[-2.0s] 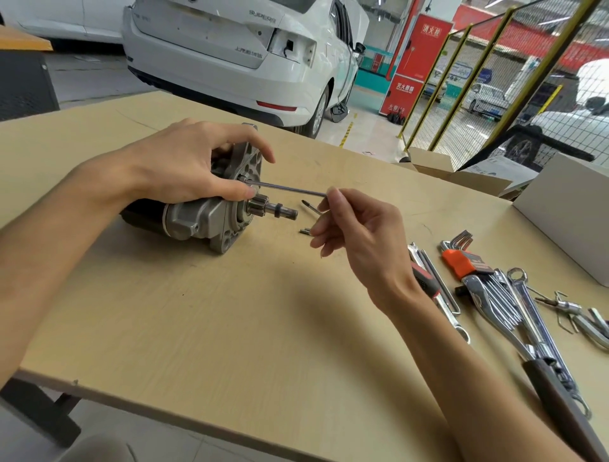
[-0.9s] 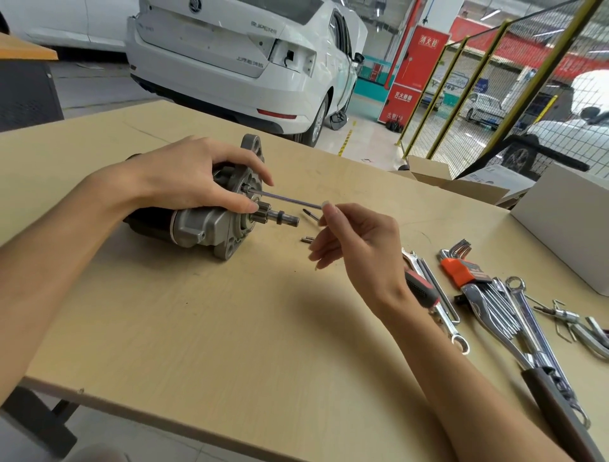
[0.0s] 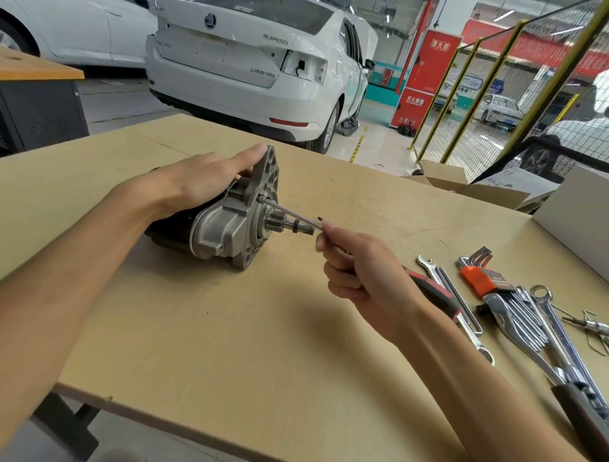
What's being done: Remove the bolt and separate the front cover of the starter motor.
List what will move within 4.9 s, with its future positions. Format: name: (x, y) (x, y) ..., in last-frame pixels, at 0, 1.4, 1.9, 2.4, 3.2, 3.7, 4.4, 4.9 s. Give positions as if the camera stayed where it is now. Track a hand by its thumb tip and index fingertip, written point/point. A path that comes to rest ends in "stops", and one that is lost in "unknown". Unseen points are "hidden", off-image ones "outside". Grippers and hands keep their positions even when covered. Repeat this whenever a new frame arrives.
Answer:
silver L-shaped hex key: (295, 215) (320, 214) (316, 207) (314, 212) (316, 216) (315, 212) stops
left hand: (268, 142)/(266, 186) (286, 212)/(285, 218) (281, 209)/(277, 218) (286, 210)/(280, 217) (283, 214)/(281, 221) stops
right hand: (322, 225)/(321, 250) (346, 231)/(337, 239) (353, 214)/(351, 208) (338, 215)/(346, 249) (343, 223)/(336, 248) (351, 194)/(345, 251) (345, 228)/(330, 244) (349, 222)/(345, 222)

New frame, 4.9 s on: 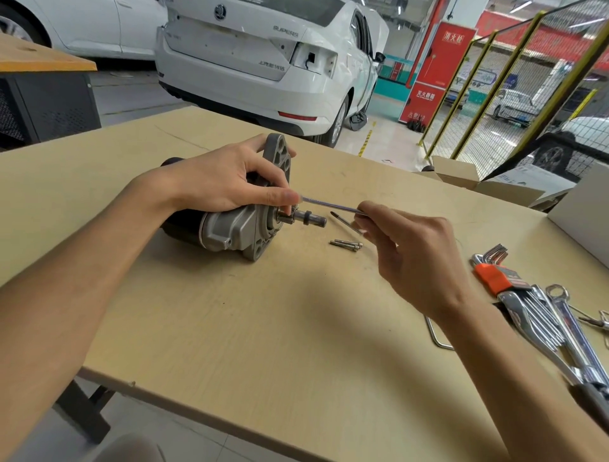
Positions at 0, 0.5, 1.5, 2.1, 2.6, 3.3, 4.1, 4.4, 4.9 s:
right hand: (365, 217)/(360, 217) (354, 201)/(353, 256) (353, 216)/(357, 235) (364, 194)/(354, 243) (349, 224)/(336, 226) (354, 207)/(372, 251) (365, 215)/(367, 247) (366, 224)/(347, 235) (363, 223)/(342, 211)

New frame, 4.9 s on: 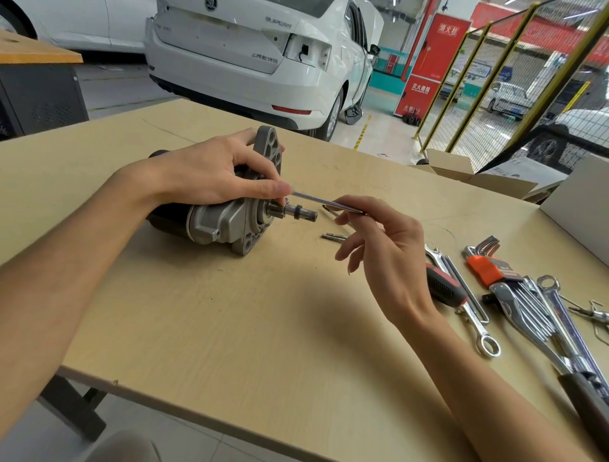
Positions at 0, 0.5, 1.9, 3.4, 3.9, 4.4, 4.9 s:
right hand: (354, 216)/(332, 204) (360, 209)/(341, 232) (360, 212)/(339, 229) (364, 192)/(345, 231) (348, 194)/(336, 228) (362, 215)/(341, 231) (360, 220)/(334, 225)

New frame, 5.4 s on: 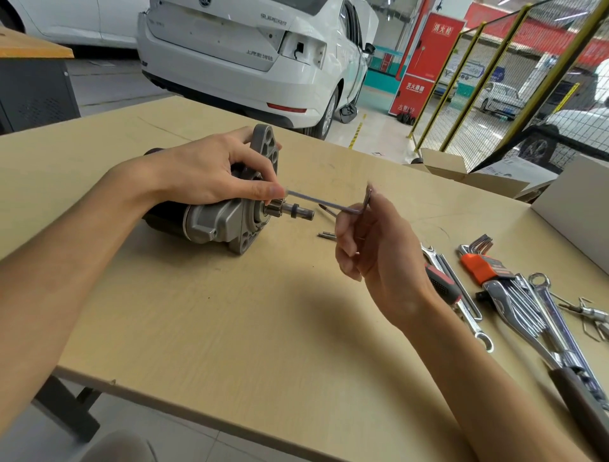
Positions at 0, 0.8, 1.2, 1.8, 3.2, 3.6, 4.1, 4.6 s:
right hand: (363, 188)/(338, 233) (355, 214)/(330, 206) (364, 183)/(337, 234) (352, 215)/(325, 211) (350, 198)/(346, 230) (350, 225)/(326, 229) (350, 209)/(327, 213) (349, 208)/(333, 227)

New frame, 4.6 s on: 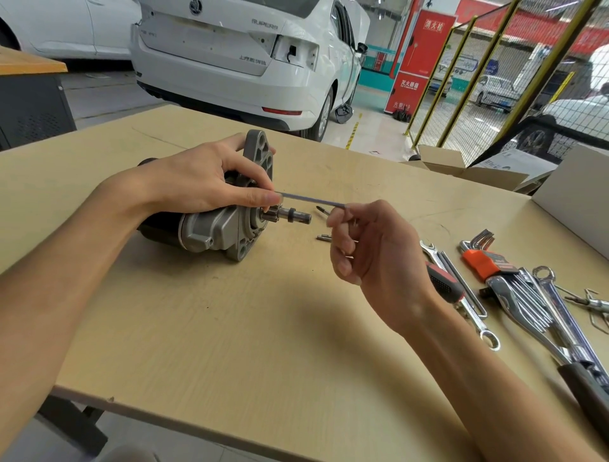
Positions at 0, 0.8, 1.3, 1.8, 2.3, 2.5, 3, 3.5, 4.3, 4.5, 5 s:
left hand: (277, 203)/(281, 206) (276, 199)/(275, 203) (279, 200)/(274, 205) (279, 194)/(277, 203) (277, 202)/(279, 205) (278, 202)/(278, 204) (280, 193)/(278, 205) (277, 199)/(280, 205) (282, 189)/(281, 206) (279, 194)/(279, 205) (277, 201)/(280, 203)
right hand: (346, 210)/(330, 230) (358, 188)/(326, 229) (349, 219)/(322, 221) (347, 212)/(323, 212) (355, 188)/(333, 235) (350, 216)/(331, 229) (349, 213)/(326, 211) (360, 198)/(331, 223) (348, 221)/(320, 222) (346, 213)/(321, 209) (358, 183)/(327, 228)

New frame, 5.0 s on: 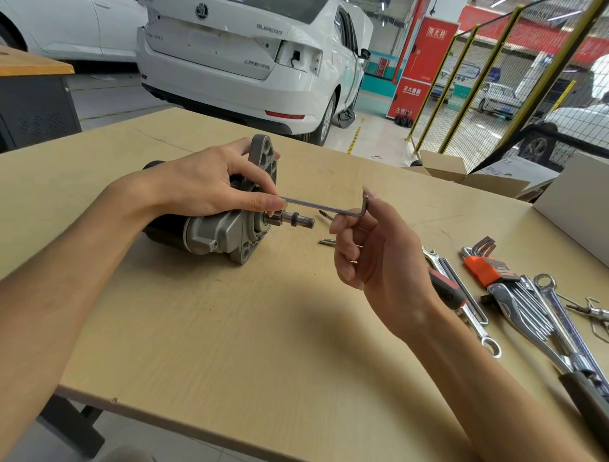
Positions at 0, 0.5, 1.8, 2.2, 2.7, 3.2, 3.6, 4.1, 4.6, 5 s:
left hand: (280, 206)/(284, 208) (284, 204)/(285, 209) (280, 206)/(283, 210) (280, 207)/(283, 210) (282, 201)/(280, 211) (283, 204)/(279, 210) (291, 192)/(286, 211) (282, 204)/(285, 209) (283, 206)/(281, 209) (287, 192)/(285, 210)
right hand: (362, 189)/(330, 233) (354, 219)/(330, 224) (362, 195)/(337, 237) (347, 199)/(333, 244) (363, 189)/(320, 235) (353, 222)/(322, 230) (351, 225)/(321, 225) (355, 208)/(328, 233) (352, 216)/(330, 234) (349, 228)/(317, 232)

